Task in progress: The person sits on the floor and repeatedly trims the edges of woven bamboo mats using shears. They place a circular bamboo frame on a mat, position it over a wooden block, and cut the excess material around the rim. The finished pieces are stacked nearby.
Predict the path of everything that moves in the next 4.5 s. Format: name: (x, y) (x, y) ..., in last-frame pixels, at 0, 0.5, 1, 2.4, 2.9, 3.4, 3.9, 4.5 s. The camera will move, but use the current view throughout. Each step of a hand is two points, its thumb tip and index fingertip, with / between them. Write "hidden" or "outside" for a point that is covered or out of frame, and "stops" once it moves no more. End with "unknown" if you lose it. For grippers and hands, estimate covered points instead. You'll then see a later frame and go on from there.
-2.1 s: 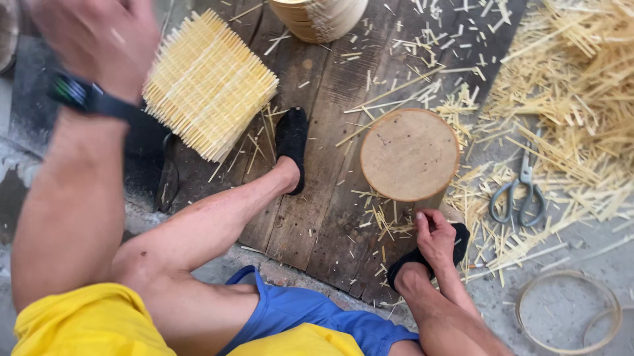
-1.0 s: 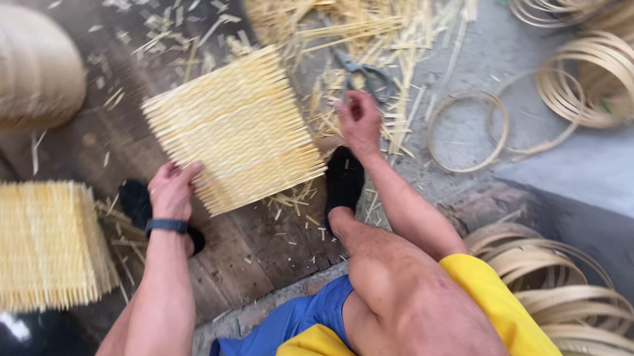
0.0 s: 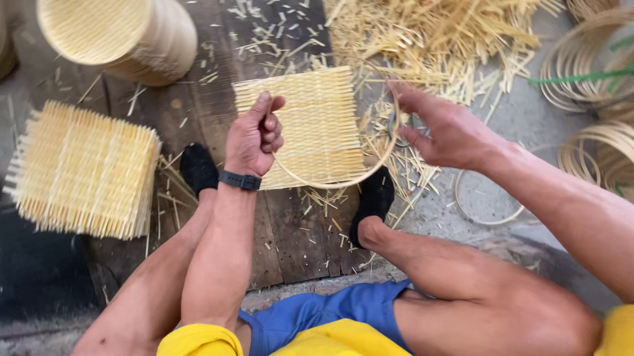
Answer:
large metal shears: (407, 111) (407, 111) (407, 111) (407, 111) (407, 111) (407, 111) (407, 111) (396, 122)
woven bamboo mat: (302, 127) (302, 127) (301, 127) (299, 143) (309, 128) (310, 136) (306, 126) (314, 138)
thin bamboo hoop: (332, 133) (312, 138) (304, 130) (307, 151) (316, 139) (310, 141) (304, 129) (310, 144)
left hand: (265, 92)/(284, 102) (240, 109)/(252, 115) (258, 138)/(253, 122) (281, 125)/(272, 110) (295, 88)/(299, 90) (303, 85)/(301, 90) (311, 112)/(298, 99) (323, 174)/(291, 129)
right hand: (400, 128)/(390, 90) (360, 118)/(354, 85) (343, 123)/(346, 114) (306, 187)/(306, 133) (299, 170)/(290, 129) (323, 80)/(323, 101) (432, 111)/(447, 114) (397, 149)/(411, 140)

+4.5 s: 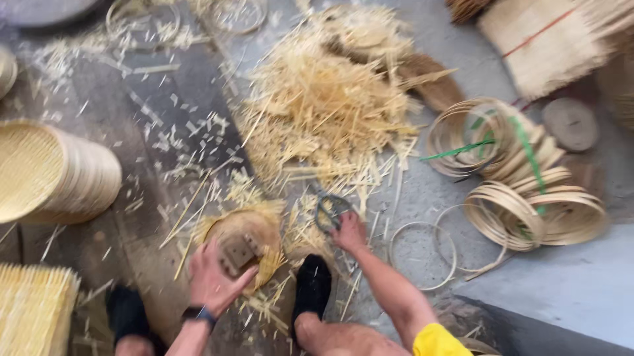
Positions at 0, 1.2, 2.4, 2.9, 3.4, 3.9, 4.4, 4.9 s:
large metal shears: (328, 206) (302, 243) (282, 228) (289, 231) (299, 224) (292, 222) (281, 226) (288, 231)
woven bamboo mat: (243, 245) (238, 243) (238, 254) (239, 255) (242, 251) (248, 252) (246, 255) (241, 258)
left hand: (256, 277)/(221, 241) (271, 255)/(235, 232) (258, 280)/(255, 240) (254, 279)/(226, 239) (259, 274)/(222, 235) (257, 281)/(239, 231) (243, 290)/(250, 237) (259, 267)/(214, 241)
right hand: (332, 230)/(343, 219) (307, 259)/(319, 243) (298, 233)/(307, 216) (305, 230)/(312, 225) (309, 226)/(316, 218) (304, 227)/(312, 216) stops

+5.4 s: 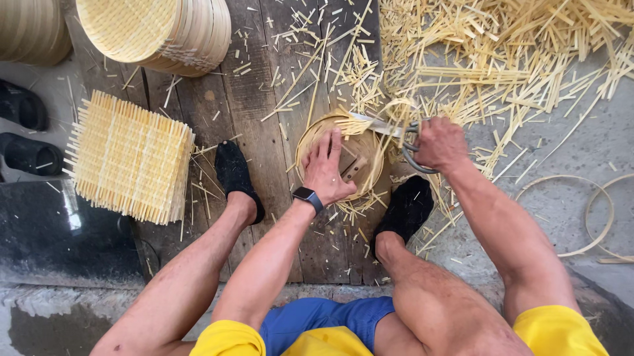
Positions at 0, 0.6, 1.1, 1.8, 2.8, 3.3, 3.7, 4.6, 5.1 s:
round wooden block: (341, 157) (341, 155) (349, 154) (358, 163) (349, 149) (344, 152) (367, 143) (465, 127) (464, 131)
large metal shears: (399, 133) (405, 132) (469, 101) (467, 73) stops
woven bamboo mat: (341, 156) (340, 156) (346, 155) (353, 165) (349, 151) (343, 152) (355, 132) (327, 130) (135, 16)
thin bamboo hoop: (341, 157) (340, 156) (346, 155) (353, 165) (349, 151) (343, 152) (355, 132) (327, 130) (135, 16)
left hand: (351, 184)/(335, 127) (364, 174)/(346, 128) (356, 168)/(347, 123) (370, 121)/(366, 116) (319, 173)/(324, 170) (314, 159)/(317, 154) (333, 156)/(334, 134) (354, 172)/(355, 152) (147, 70)/(156, 49)
right hand: (416, 141)/(429, 131) (416, 143)/(436, 131) (464, 132)/(480, 130) (391, 151)/(395, 156) (382, 170)/(381, 175) (374, 171)/(395, 144) (366, 155)/(373, 140) (448, 141)/(507, 114) (448, 141)/(504, 116)

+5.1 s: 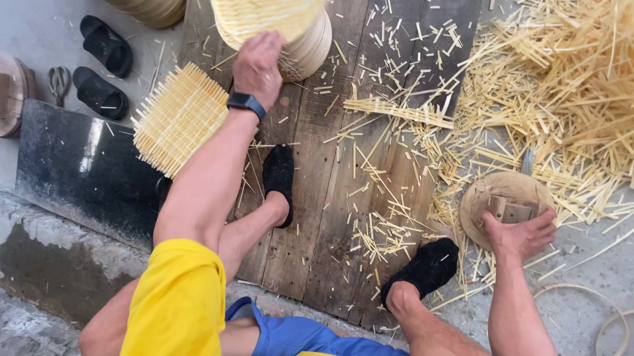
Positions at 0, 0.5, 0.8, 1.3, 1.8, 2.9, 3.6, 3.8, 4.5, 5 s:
round wooden block: (507, 211) (508, 208) (509, 207) (502, 195) (388, 181) hidden hidden hidden hidden hidden
woven bamboo mat: (267, 12) (255, 3) outside (276, 8) stops
thin bamboo hoop: (267, 12) (255, 3) outside (276, 8) stops
woven bamboo mat: (180, 119) (180, 119) (180, 119) (180, 119) (180, 119) (390, 174) (384, 163) (377, 157) (416, 178) (416, 178)
thin bamboo hoop: (580, 321) (580, 321) (580, 321) (580, 321) (580, 321) (580, 321) (580, 321) (580, 321) (447, 161) (413, 162)
left hand: (270, 54)/(286, 42) (256, 53)/(269, 34) (256, 52)/(267, 34) (314, 84)/(303, 54) (324, 155)/(323, 144) (359, 225)/(374, 205) (346, 172)/(342, 163) (346, 169)/(339, 155) (404, 95)/(412, 121) (361, 90)/(349, 118)
right hand: (489, 214)/(551, 211) (488, 214)/(551, 209) (491, 213)/(555, 208) (503, 208)/(529, 194) (422, 204)/(417, 204) (461, 206)/(438, 197) (450, 199)/(458, 196) (534, 263)/(554, 269) (486, 265)/(493, 261) (504, 170)/(495, 140)

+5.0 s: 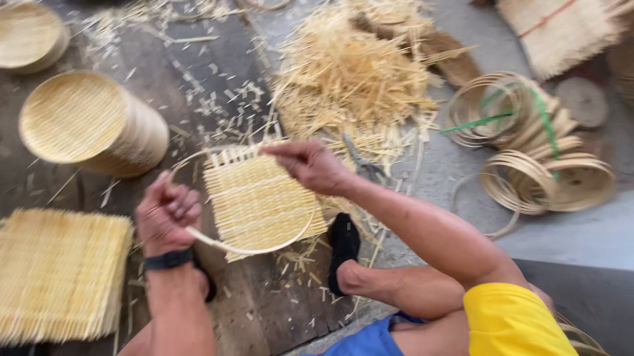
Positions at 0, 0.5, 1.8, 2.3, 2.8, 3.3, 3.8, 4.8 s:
large metal shears: (365, 163) (365, 163) (365, 163) (365, 163) (365, 163) (365, 163) (365, 163) (352, 181)
woven bamboo mat: (263, 198) (263, 198) (251, 207) (251, 208) (249, 198) (252, 196) (254, 216) (265, 230)
thin bamboo hoop: (243, 198) (257, 197) (265, 214) (268, 219) (274, 217) (273, 214) (273, 232) (262, 236)
left hand: (165, 175)/(170, 198) (174, 205)/(189, 213) (219, 237)/(212, 231) (219, 237)/(213, 233) (237, 182)/(236, 177) (235, 181)/(235, 181) (240, 182)/(238, 192) (261, 270)/(261, 247)
right hand: (281, 163)/(264, 151) (289, 172)/(280, 161) (286, 198)/(288, 191) (285, 200)/(288, 195) (259, 248)/(231, 224) (244, 250)/(229, 222) (250, 178)/(269, 194) (360, 203)/(365, 196)

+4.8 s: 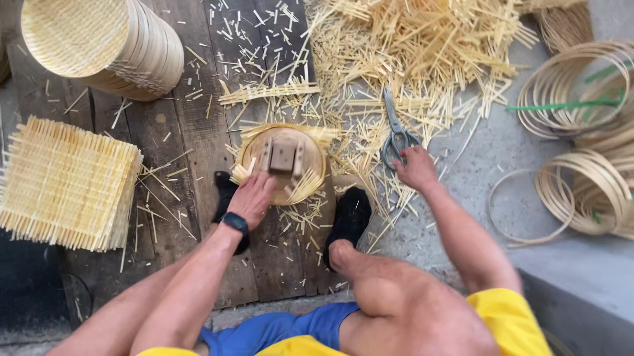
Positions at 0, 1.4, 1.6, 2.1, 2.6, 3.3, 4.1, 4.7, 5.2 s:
round wooden block: (283, 162) (288, 144) (292, 149) (291, 155) (290, 153) (300, 155) (295, 152) stops
large metal shears: (396, 133) (354, 147) (340, 144) (342, 142) (350, 143) (342, 137) (342, 133) (348, 136) (348, 139)
woven bamboo mat: (283, 164) (285, 147) (291, 151) (290, 156) (289, 154) (297, 155) (293, 151) stops
thin bamboo hoop: (283, 164) (286, 146) (290, 151) (290, 155) (289, 153) (299, 155) stops
left hand: (271, 201)/(276, 179) (303, 166)/(283, 121) (305, 172)/(293, 125) (297, 184)/(302, 134) (309, 185)/(296, 129) (288, 175)/(301, 132) (311, 172)/(276, 134) (304, 176)/(281, 131) (296, 185)/(299, 133)
right hand: (396, 162)/(404, 156) (343, 160)/(360, 165) (345, 160)/(362, 145) (357, 145)/(367, 143) (363, 145)/(371, 145) (359, 141)/(369, 137) (351, 144)/(367, 130) (353, 145)/(372, 129) (359, 140)/(370, 135)

